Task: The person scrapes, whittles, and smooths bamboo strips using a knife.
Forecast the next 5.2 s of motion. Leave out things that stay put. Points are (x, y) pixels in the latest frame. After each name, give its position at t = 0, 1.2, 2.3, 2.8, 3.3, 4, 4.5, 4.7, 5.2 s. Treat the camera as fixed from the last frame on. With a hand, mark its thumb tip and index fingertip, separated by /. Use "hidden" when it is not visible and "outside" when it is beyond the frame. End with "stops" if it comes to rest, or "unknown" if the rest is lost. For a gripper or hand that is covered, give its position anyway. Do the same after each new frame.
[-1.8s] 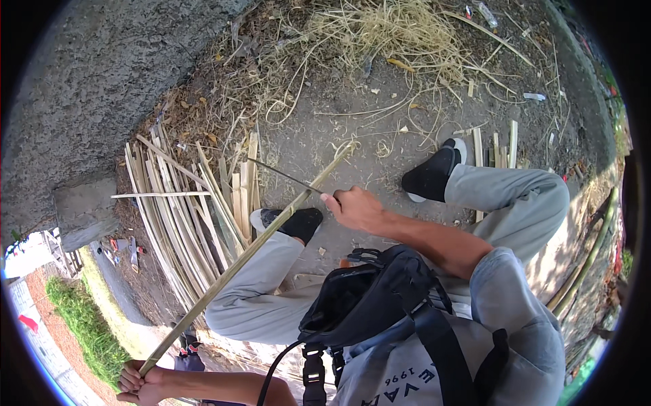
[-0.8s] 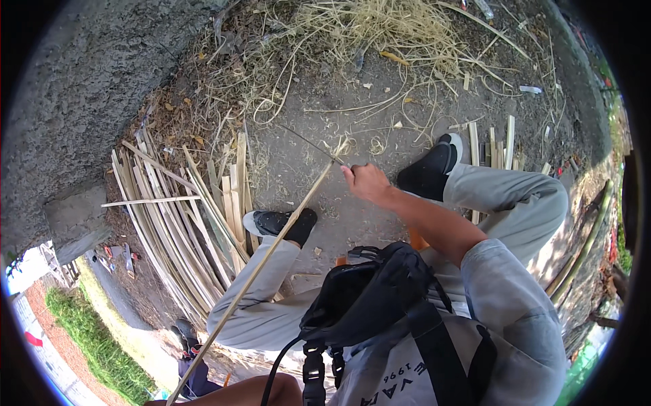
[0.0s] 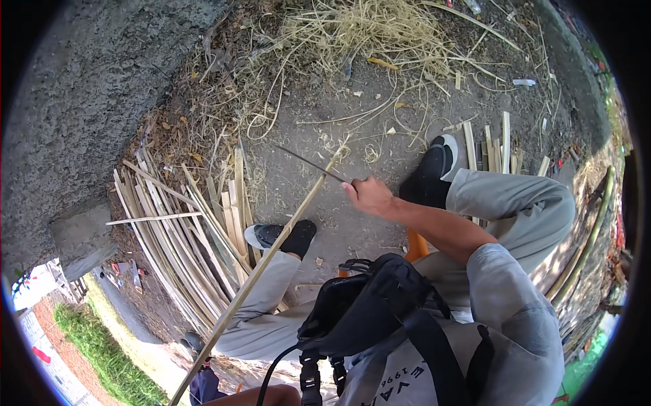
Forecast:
long knife with wooden handle: (325, 172) (356, 178) (341, 161) (338, 159) (340, 157) (348, 169) (347, 160) (362, 157) (335, 167)
right hand: (345, 183)/(357, 189) (377, 179)/(389, 187) (356, 173)/(371, 186) (355, 170)/(366, 180) (354, 163)/(369, 173) (362, 177)/(372, 186) (367, 171)/(379, 180) (375, 165)/(384, 175) (340, 176)/(350, 185)

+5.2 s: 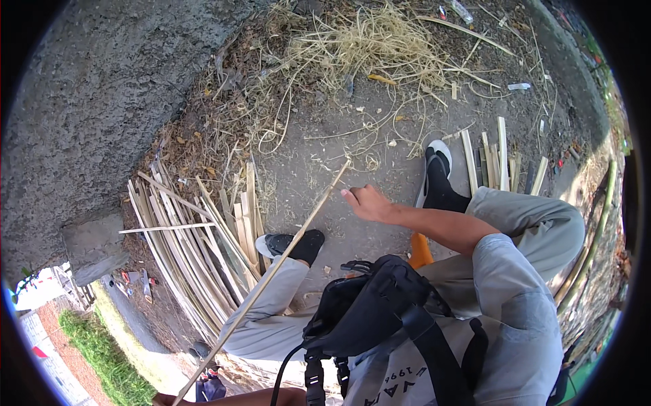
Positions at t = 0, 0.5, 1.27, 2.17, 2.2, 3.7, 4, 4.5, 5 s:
long pale bamboo strip: (265, 283) (263, 285) (263, 290) (213, 340) (212, 340) (143, 273) (142, 222) (139, 202) (145, 222)
long knife with wooden handle: (340, 182) (318, 186) (361, 163) (370, 150) (369, 151) (466, 92) outside (409, 89) (448, 98)
left hand: outside outside outside outside outside/(118, 403) (119, 262)/(89, 244) (125, 193)/(104, 188) (147, 184)/(149, 172) (150, 202)/(150, 194)
right hand: (344, 190)/(354, 198) (339, 194)/(350, 200) (371, 169)/(381, 183) (375, 166)/(387, 181) (376, 167)/(388, 183) (477, 119)/(479, 128) (472, 10)/(473, 15) (402, 105)/(410, 112) (440, 86)/(447, 90)

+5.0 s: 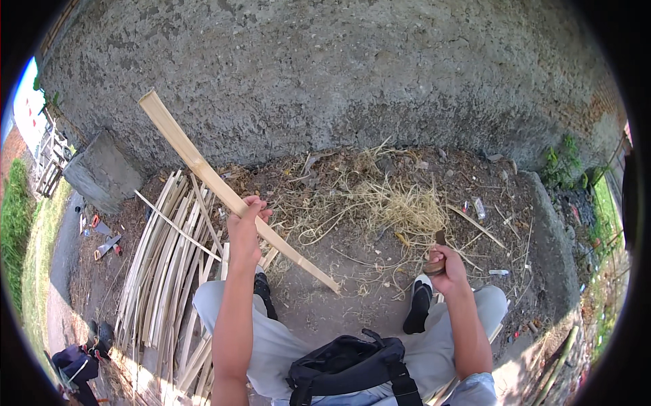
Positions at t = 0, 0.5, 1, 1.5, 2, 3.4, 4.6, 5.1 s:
long pale bamboo strip: (238, 205) (233, 214) (236, 214) (232, 213) (233, 214) (231, 218) (220, 231) (213, 230)
long knife with wooden handle: (438, 251) (444, 246) (442, 245) (438, 244) (437, 245) (438, 243) (420, 241) (368, 288)
left hand: (257, 199)/(257, 196) (250, 205)/(252, 202) (253, 204)/(254, 201) (250, 205)/(251, 201) (250, 205)/(251, 202) (238, 199)/(234, 204) (205, 205)/(218, 221) (223, 214)/(233, 231)
right hand: (437, 243)/(440, 246) (443, 240)/(444, 242) (440, 238)/(441, 239) (436, 236)/(437, 239) (434, 237)/(435, 240) (434, 237)/(437, 240) (414, 248)/(414, 256) (371, 291)/(372, 304)

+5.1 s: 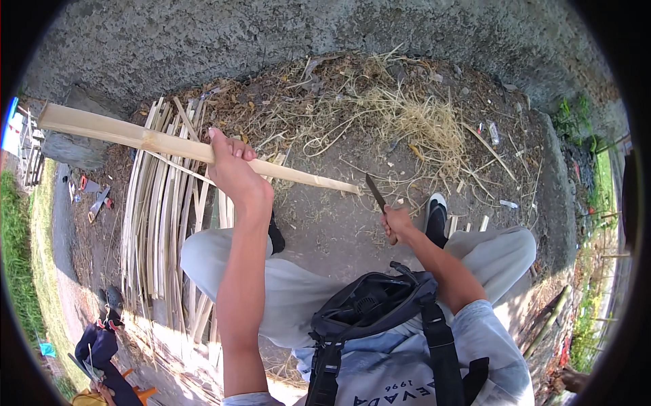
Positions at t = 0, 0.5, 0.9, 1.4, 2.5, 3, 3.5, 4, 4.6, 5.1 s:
long pale bamboo strip: (200, 152) (194, 149) (195, 156) (194, 175) (190, 178) (191, 174) (193, 179) (192, 180) (192, 177) (185, 178)
long knife with wooden handle: (381, 205) (374, 218) (371, 224) (373, 230) (385, 202) (377, 210) (366, 210) (356, 218) (368, 210) (372, 212)
left hand: (212, 128)/(227, 148) (220, 128)/(232, 147) (218, 133)/(232, 153) (219, 144)/(227, 175) (201, 147)/(207, 173) (205, 146)/(212, 168) (208, 150)/(217, 169) (211, 149)/(219, 170) (216, 145)/(224, 165) (199, 145)/(206, 173)
right hand: (384, 208)/(385, 223) (379, 218)/(374, 227) (376, 224)/(371, 233) (377, 231)/(374, 245) (388, 204)/(385, 215) (382, 209)/(379, 217) (370, 209)/(367, 216) (359, 217)/(359, 229) (371, 209)/(369, 220) (375, 211)/(374, 221)

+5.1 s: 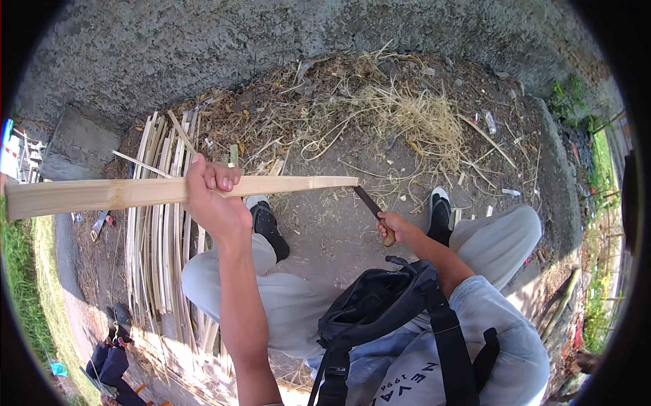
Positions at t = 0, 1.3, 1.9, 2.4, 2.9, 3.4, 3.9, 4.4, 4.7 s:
long pale bamboo strip: (183, 189) (221, 191) (236, 238) (239, 249) (242, 247) (235, 243) (228, 242) (226, 241) (236, 239)
long knife with wooden handle: (375, 211) (366, 201) (322, 219) (306, 228) (360, 220) (363, 226) (374, 229) (374, 231) (320, 225)
left hand: (195, 154)/(205, 183) (217, 170)/(206, 173) (164, 228)/(179, 246) (178, 240)/(186, 264) (194, 239)/(198, 264) (178, 234)/(186, 257) (173, 228)/(182, 249) (175, 228)/(183, 245) (206, 242)/(205, 242)
right hand: (379, 210)/(378, 221) (374, 213)/(377, 214) (342, 232)/(346, 238) (334, 237)/(340, 244) (364, 230)/(369, 239) (375, 236)/(380, 244) (381, 237)/(387, 245) (382, 237)/(387, 245) (345, 235)/(351, 243)

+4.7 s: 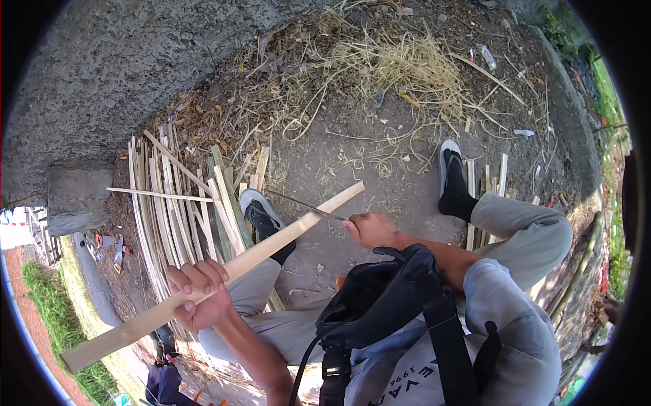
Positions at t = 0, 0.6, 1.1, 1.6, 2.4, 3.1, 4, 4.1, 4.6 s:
long pale bamboo strip: (219, 277) (219, 271) (227, 280) (228, 263) (228, 271) (228, 273) (227, 274) (226, 270) (225, 270)
long knife with wooden handle: (320, 211) (315, 213) (314, 209) (326, 205) (325, 206) (350, 196) (346, 210) (374, 196) (371, 194)
left hand: (190, 292)/(190, 290) (151, 292)/(179, 279) (158, 297)/(198, 302) (150, 280)/(184, 287) (156, 287)/(189, 295) (161, 288)/(197, 295) (157, 289)/(193, 299) (158, 280)/(195, 289) (156, 278)/(190, 287)
right hand: (349, 218)/(358, 222) (341, 224)/(351, 227) (346, 220)/(354, 225) (345, 217)/(355, 221) (343, 220)/(353, 223) (364, 208)/(373, 216) (363, 222)/(367, 225) (383, 204)/(388, 210) (383, 209)/(381, 198)

